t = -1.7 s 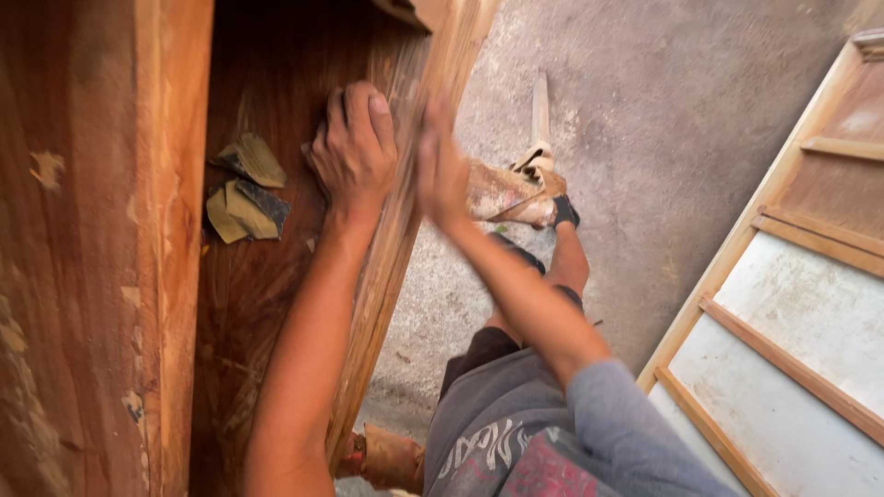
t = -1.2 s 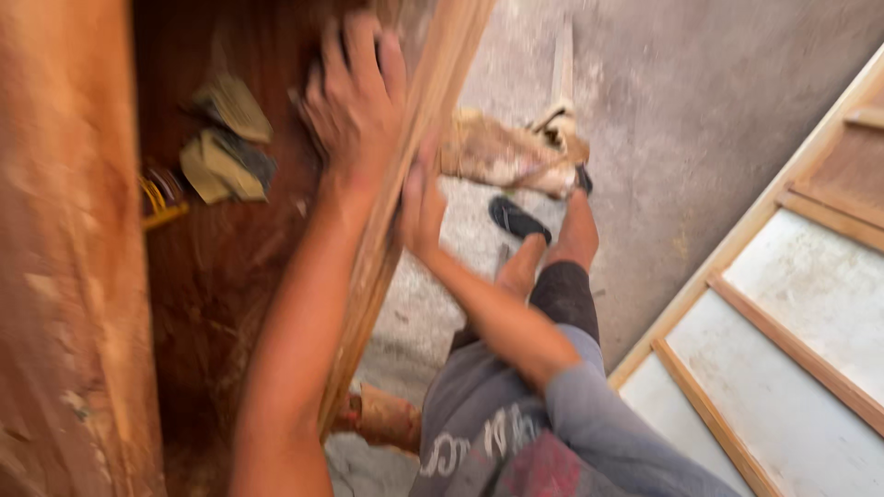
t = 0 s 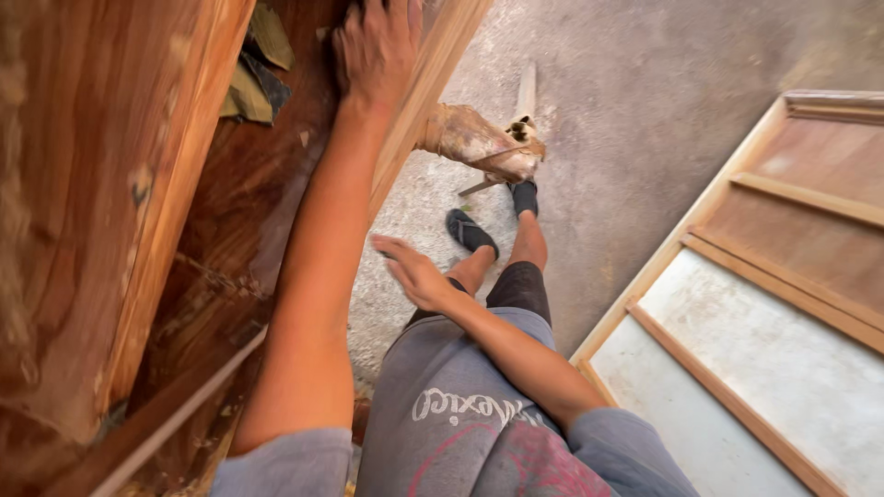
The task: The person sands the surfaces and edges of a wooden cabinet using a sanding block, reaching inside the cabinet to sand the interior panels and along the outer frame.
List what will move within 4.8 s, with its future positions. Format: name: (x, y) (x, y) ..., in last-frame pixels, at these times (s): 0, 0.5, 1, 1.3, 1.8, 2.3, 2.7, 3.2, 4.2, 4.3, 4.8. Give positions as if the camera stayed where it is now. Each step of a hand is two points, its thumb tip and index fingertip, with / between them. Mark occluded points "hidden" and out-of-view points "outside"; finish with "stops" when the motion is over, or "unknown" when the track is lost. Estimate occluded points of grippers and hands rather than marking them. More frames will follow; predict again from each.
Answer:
dark gray folded sanding pad: hidden (641, 270) (717, 272) (651, 210) (491, 171) (432, 221) (409, 153) (403, 193) (399, 139) (398, 134) (389, 137)
left hand: outside (609, 267)/(597, 236) (709, 269)/(719, 269) (635, 221)/(657, 192) (480, 190)/(500, 170) (433, 210)/(417, 221) (407, 149)/(393, 173) (408, 192)/(398, 200) (376, 158)/(372, 159) (386, 151)/(376, 160) (390, 144)/(377, 150)
right hand: (401, 252)/(390, 231) (672, 259)/(651, 254) (745, 280)/(734, 269) (661, 253)/(651, 209) (542, 195)/(544, 187) (391, 110)/(387, 107) (389, 117)/(377, 112) (384, 114)/(374, 107) (385, 126)/(374, 119) (386, 126)/(377, 118) (387, 118)/(379, 110)

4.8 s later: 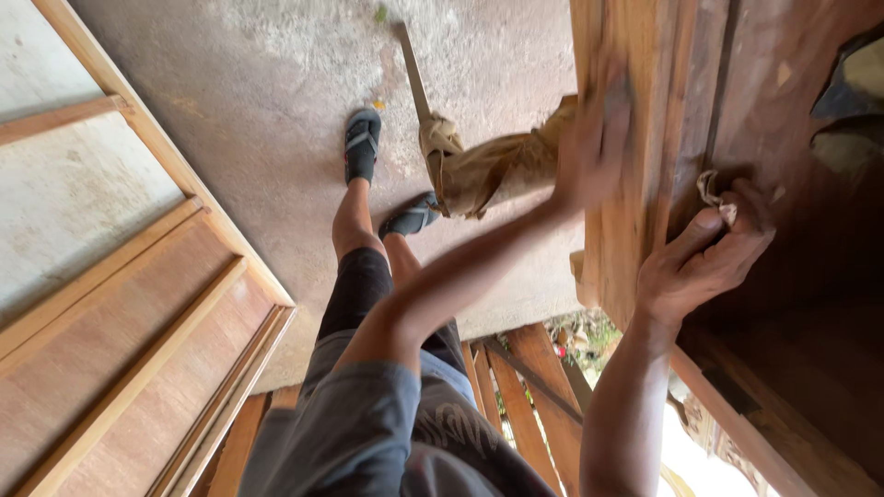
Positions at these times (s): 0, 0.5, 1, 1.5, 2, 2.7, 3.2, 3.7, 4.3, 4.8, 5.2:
dark gray folded sanding pad: (617, 99) (624, 147) (633, 206) (651, 143) outside (639, 24) (648, 4) outside outside outside outside
small crumpled tan sandpaper scrap: (717, 197) (713, 195) (715, 207) (770, 103) (750, 89) (751, 74) (751, 77) (743, 76) outside outside outside
left hand: (616, 97)/(617, 64) (622, 88)/(619, 45) (656, 144)/(667, 90) (656, 150)/(664, 90) outside (642, 69)/(651, 10) (644, 28)/outside outside outside outside outside
right hand: (719, 208)/(722, 194) (720, 210)/(721, 198) (724, 211)/(730, 199) (761, 123)/(762, 118) (755, 89)/(761, 84) (749, 85)/(750, 84) (745, 88)/(751, 80) (743, 71)/(751, 67) outside outside outside

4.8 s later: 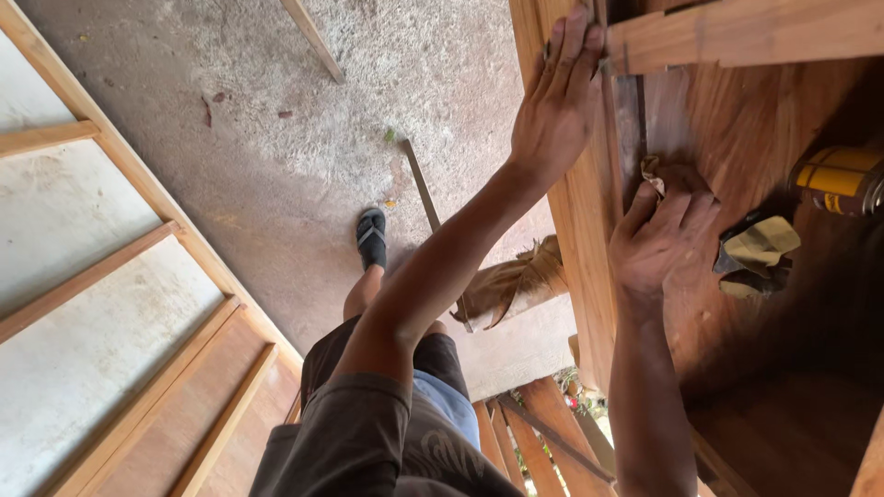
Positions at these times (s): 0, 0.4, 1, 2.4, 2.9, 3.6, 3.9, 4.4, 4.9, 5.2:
dark gray folded sanding pad: (580, 34) (579, 85) (521, 161) hidden hidden hidden (540, 110) (542, 158) (531, 109) (529, 98)
small crumpled tan sandpaper scrap: (652, 174) (662, 172) (653, 181) (650, 167) (647, 176) (648, 169) (653, 158) (639, 171) (627, 97) (631, 91)
left hand: (587, 81)/(592, 41) (565, 109)/(592, 73) (540, 191)/(545, 156) (541, 189)/(534, 158) (524, 223)/(525, 196) (555, 195)/(550, 160) (549, 175)/(544, 141) (554, 164)/(550, 131) (538, 117)/(532, 82) (529, 95)/(522, 63)
right hand: (654, 174)/(661, 169) (661, 182)/(668, 181) (657, 186)/(664, 179) (651, 176)/(655, 168) (649, 190)/(652, 179) (653, 178)/(652, 174) (651, 177)/(650, 174) (651, 180)/(659, 175) (632, 111)/(639, 98) (634, 94)/(645, 84)

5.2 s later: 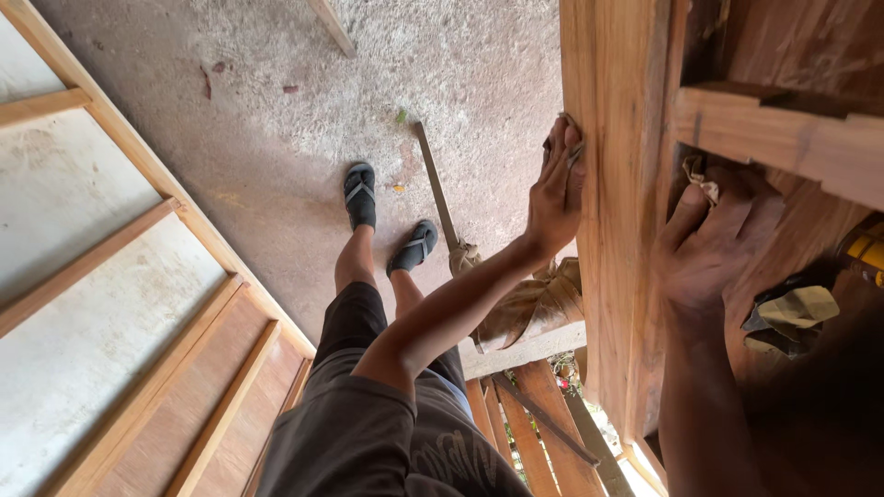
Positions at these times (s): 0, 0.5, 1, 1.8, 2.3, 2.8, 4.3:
dark gray folded sanding pad: (572, 144) (559, 72) (566, 154) (573, 58) hidden hidden outside
left hand: (573, 141)/(569, 105) (562, 136)/(559, 98) (568, 142)/(572, 104) (584, 52)/(588, 3) outside outside outside
right hand: (704, 185)/(718, 174) (705, 184)/(719, 167) (706, 184)/(722, 165) (698, 177)/(721, 156) (701, 175)/(733, 155) (699, 171)/(727, 152) (694, 177)/(724, 159)

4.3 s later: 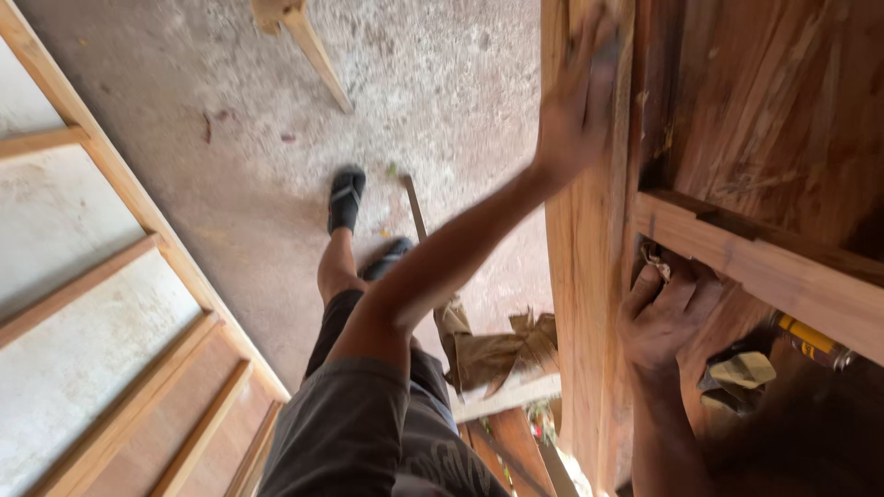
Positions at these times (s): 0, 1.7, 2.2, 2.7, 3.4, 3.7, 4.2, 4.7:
dark gray folded sanding pad: (605, 50) (590, 113) hidden hidden (584, 247) (590, 117) (592, 289) (604, 173)
small crumpled tan sandpaper scrap: (656, 262) (610, 270) (615, 264) (618, 262) (615, 265) (618, 252) (627, 276) (631, 269)
left hand: (615, 20)/(619, 5) (608, 81)/(611, 29) unknown
right hand: (652, 260)/(675, 246) (615, 270)/(622, 261) (619, 265)/(630, 255) (628, 265)/(634, 252) (617, 265)/(629, 254) (626, 254)/(633, 245) (635, 280)/(645, 262) (640, 276)/(650, 259)

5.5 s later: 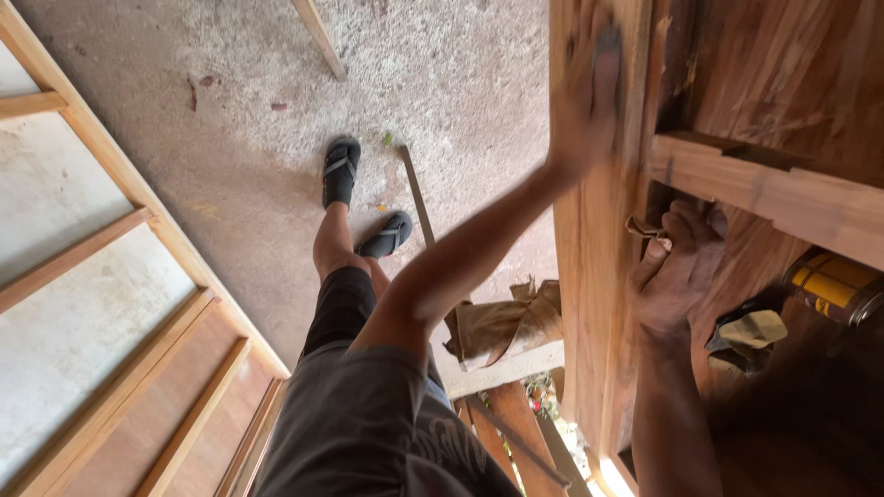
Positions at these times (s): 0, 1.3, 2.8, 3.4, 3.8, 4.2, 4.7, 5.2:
dark gray folded sanding pad: (605, 41) outside (119, 389) (290, 250) (491, 140) (509, 174) (565, 215) hidden
small crumpled tan sandpaper scrap: (646, 232) (655, 208) (49, 375) hidden hidden hidden hidden hidden
left hand: (624, 109)/(621, 65) (608, 63)/(618, 30) (48, 330)/(92, 326) (257, 224)/(286, 196) (500, 99)/(503, 58) (543, 134)/(631, 146) (676, 155)/(751, 130) (654, 165)/(694, 135)
right hand: (661, 235)/(668, 215) (671, 210)/(679, 197) (36, 461)/(160, 373) (290, 272)/(309, 246) (494, 173)/(531, 104) (508, 191)/(527, 165) (556, 209)/(569, 242) (639, 157)/(604, 205)

